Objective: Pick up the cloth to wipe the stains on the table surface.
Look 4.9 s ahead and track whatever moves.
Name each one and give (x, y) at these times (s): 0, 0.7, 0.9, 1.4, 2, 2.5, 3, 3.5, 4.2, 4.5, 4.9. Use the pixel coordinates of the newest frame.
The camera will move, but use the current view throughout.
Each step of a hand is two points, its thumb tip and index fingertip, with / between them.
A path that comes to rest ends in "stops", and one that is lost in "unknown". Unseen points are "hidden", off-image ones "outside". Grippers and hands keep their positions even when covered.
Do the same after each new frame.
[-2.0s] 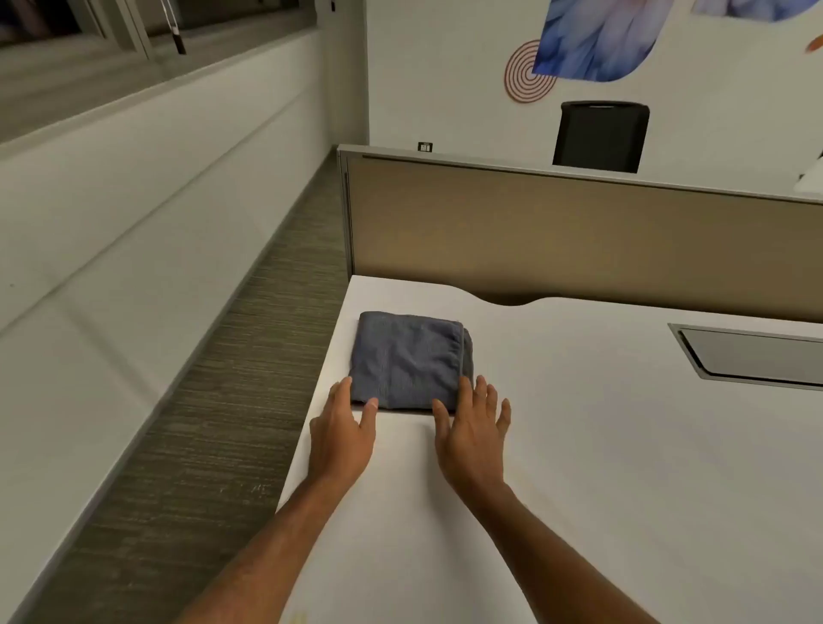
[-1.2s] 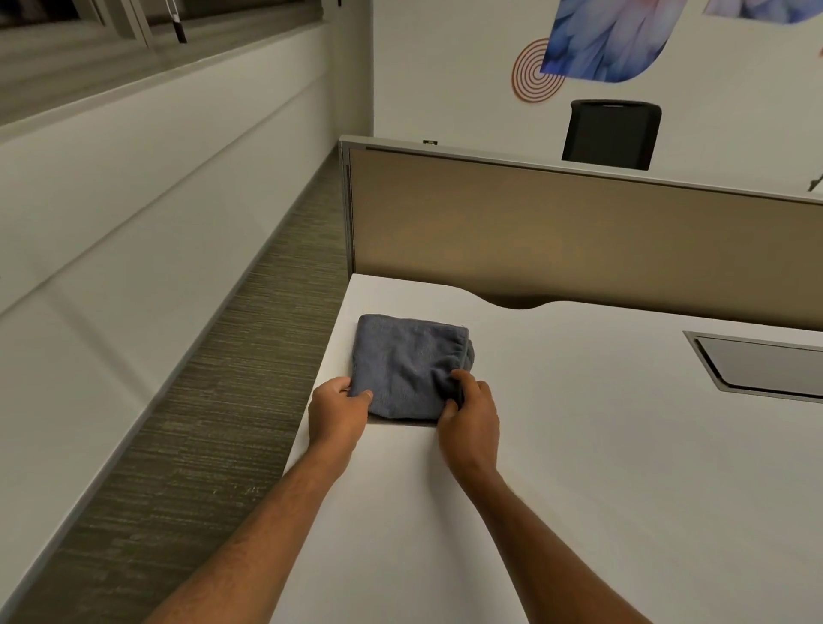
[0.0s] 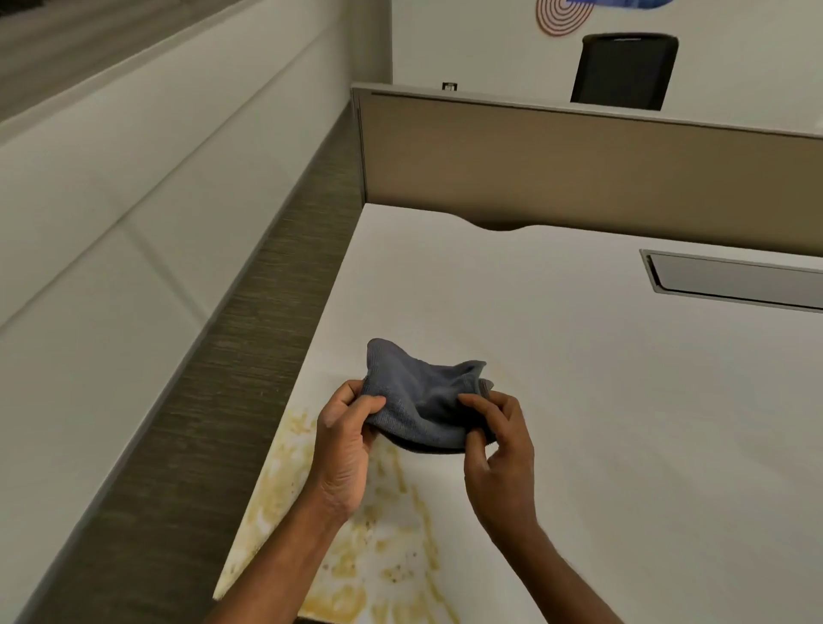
blue-gray cloth: (424, 400) (453, 556) (449, 570) (448, 596) (445, 593) (445, 586) (448, 578) (381, 584) (348, 550) (369, 561) (309, 542)
left hand: (385, 401)/(386, 392) (412, 573)/(415, 561) (403, 599)/(408, 594) outside/(404, 617) outside/(362, 623) outside/(305, 610) outside/(240, 612) outside/(222, 619) outside/(216, 617) outside/(209, 617) outside/(197, 623)
right hand: (476, 431)/(459, 400) (509, 593)/(494, 554) (511, 623)/(498, 584) outside/(450, 585) outside/(413, 570) outside/(415, 564) outside/(411, 559) outside/(330, 570) (304, 616)/(298, 545) (345, 618)/(336, 552) (264, 614)/(257, 543)

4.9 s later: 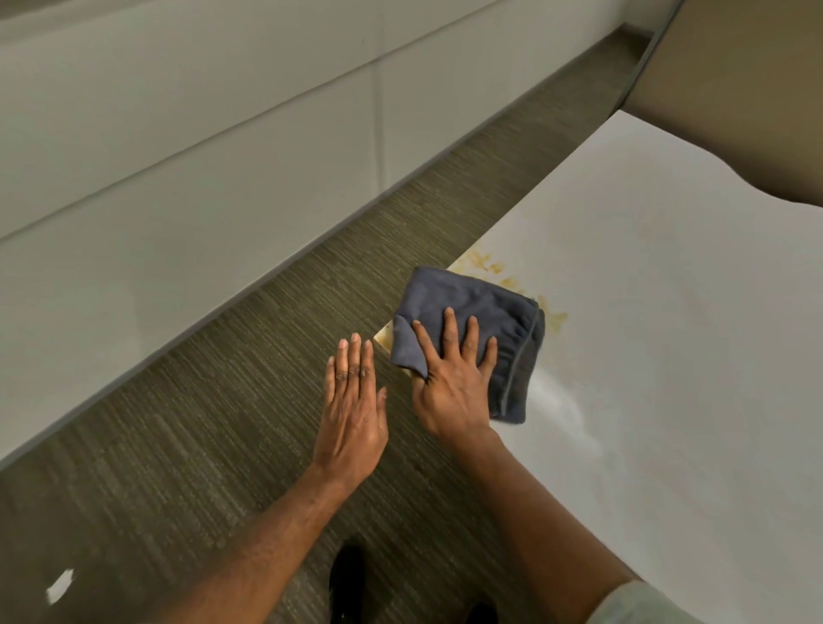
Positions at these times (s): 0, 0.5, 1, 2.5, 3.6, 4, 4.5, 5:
blue-gray cloth: (468, 338) (476, 342) (442, 352) (480, 333) (564, 350) (553, 361) (522, 319) (539, 283)
left hand: (379, 390)/(359, 346) (369, 386)/(346, 341) (371, 388)/(347, 342) (402, 382)/(383, 336) (420, 392)/(386, 337) (418, 396)/(387, 337) stops
right hand: (413, 366)/(421, 320) (426, 363)/(442, 320) (400, 394)/(399, 343) (428, 360)/(441, 316) (503, 356)/(531, 320) (505, 382)/(526, 338) (474, 336)/(495, 295) (488, 288)/(510, 256)

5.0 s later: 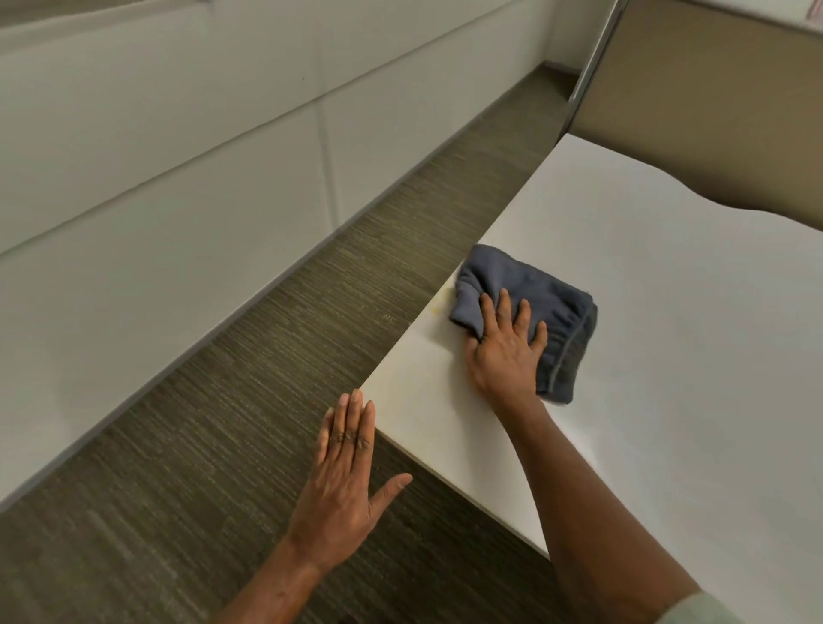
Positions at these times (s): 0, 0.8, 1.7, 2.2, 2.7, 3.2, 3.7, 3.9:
blue-gray cloth: (525, 318) (528, 295) (435, 353) (452, 411) (554, 472) (627, 436) (598, 371) (600, 411)
left hand: (408, 473)/(363, 403) (404, 473)/(367, 401) (411, 480)/(358, 399) (414, 478)/(368, 402) (418, 476)/(367, 402) (421, 472)/(368, 400) stops
right hand: (470, 329)/(489, 290) (476, 306)/(491, 268) (378, 393)/(380, 343) (399, 461)/(398, 400) (484, 513)/(498, 443) (552, 435)/(579, 386) (547, 389)/(555, 342) (555, 437)/(562, 383)

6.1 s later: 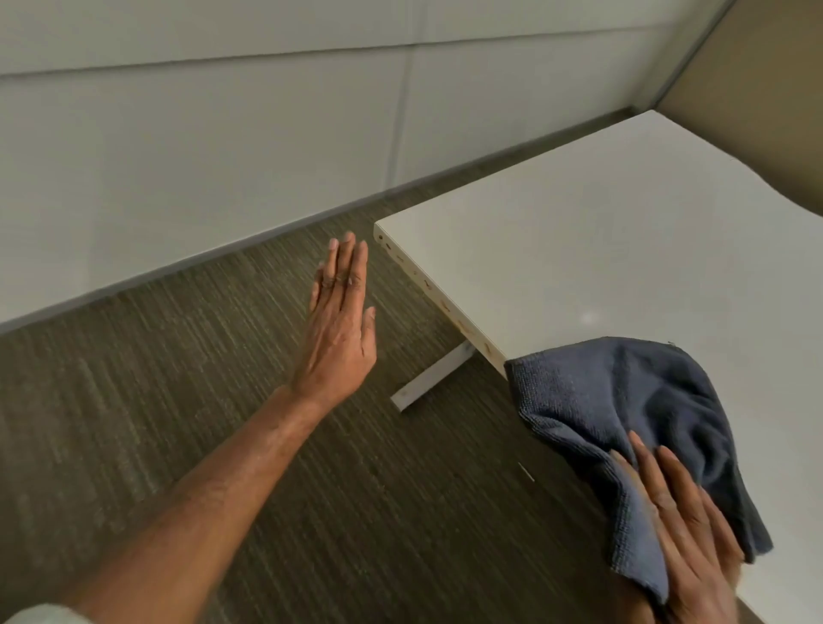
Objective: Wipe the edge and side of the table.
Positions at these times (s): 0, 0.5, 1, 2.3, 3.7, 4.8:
blue-gray cloth: hidden hidden hidden (571, 394) (450, 268) (413, 212)

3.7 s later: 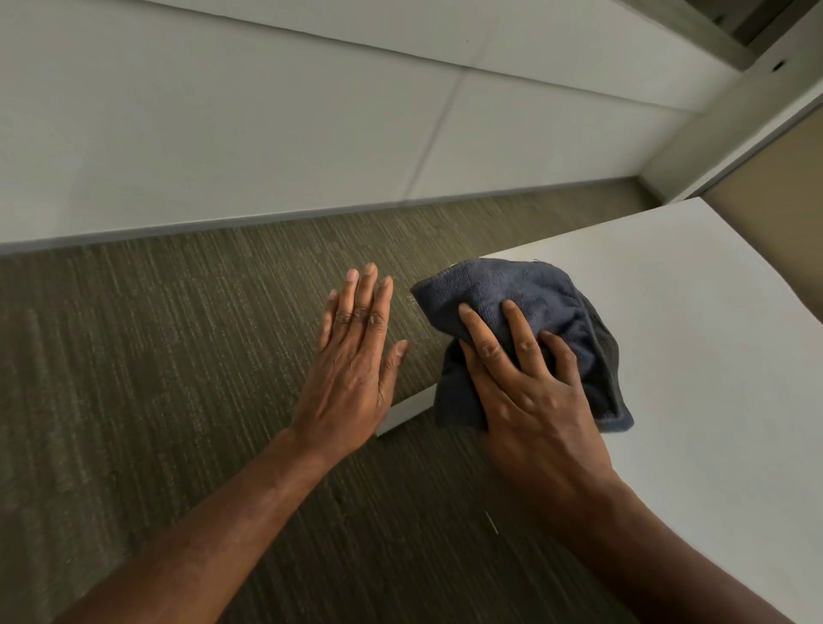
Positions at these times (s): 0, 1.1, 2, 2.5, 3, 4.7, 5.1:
blue-gray cloth: (525, 337) (495, 265) (702, 332) (786, 345) (682, 370) (635, 202) (599, 205)
left hand: (401, 339)/(380, 278) (368, 332)/(349, 270) (407, 349)/(384, 280) (414, 348)/(394, 277) (431, 338)/(412, 264) (472, 247)/(442, 188) (459, 253)/(433, 195)
right hand: (477, 408)/(469, 339) (443, 257)/(449, 216) (782, 315)/(767, 300) outside (733, 351)/(716, 357) (642, 202)/(633, 161) (579, 207)/(571, 203)

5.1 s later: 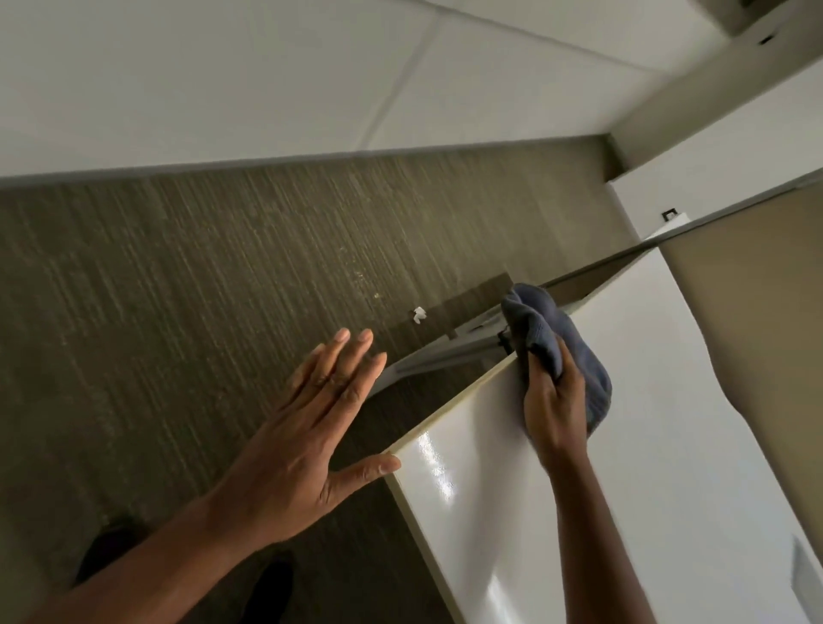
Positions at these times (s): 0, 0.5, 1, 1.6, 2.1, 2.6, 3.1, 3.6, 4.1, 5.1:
blue-gray cloth: (559, 350) (554, 348) (551, 349) (528, 343) (512, 352) (507, 355) (476, 376) (470, 388) (438, 412) (385, 473)
left hand: (398, 456)/(376, 351) (396, 461)/(375, 352) (400, 475)/(362, 363) (399, 471)/(358, 365) (399, 468)/(353, 365) (402, 474)/(351, 372) (395, 474)/(340, 379) (433, 559)/(427, 478) (436, 577)/(429, 496) (440, 611)/(426, 529)
right hand: (539, 352)/(532, 328) (526, 348)/(527, 327) (519, 341)/(520, 322) (514, 336)/(502, 318) (499, 352)/(485, 337) (496, 359)/(481, 338) (464, 393)/(446, 375) (460, 403)/(437, 382) (431, 420)/(409, 398) (397, 461)/(360, 448)

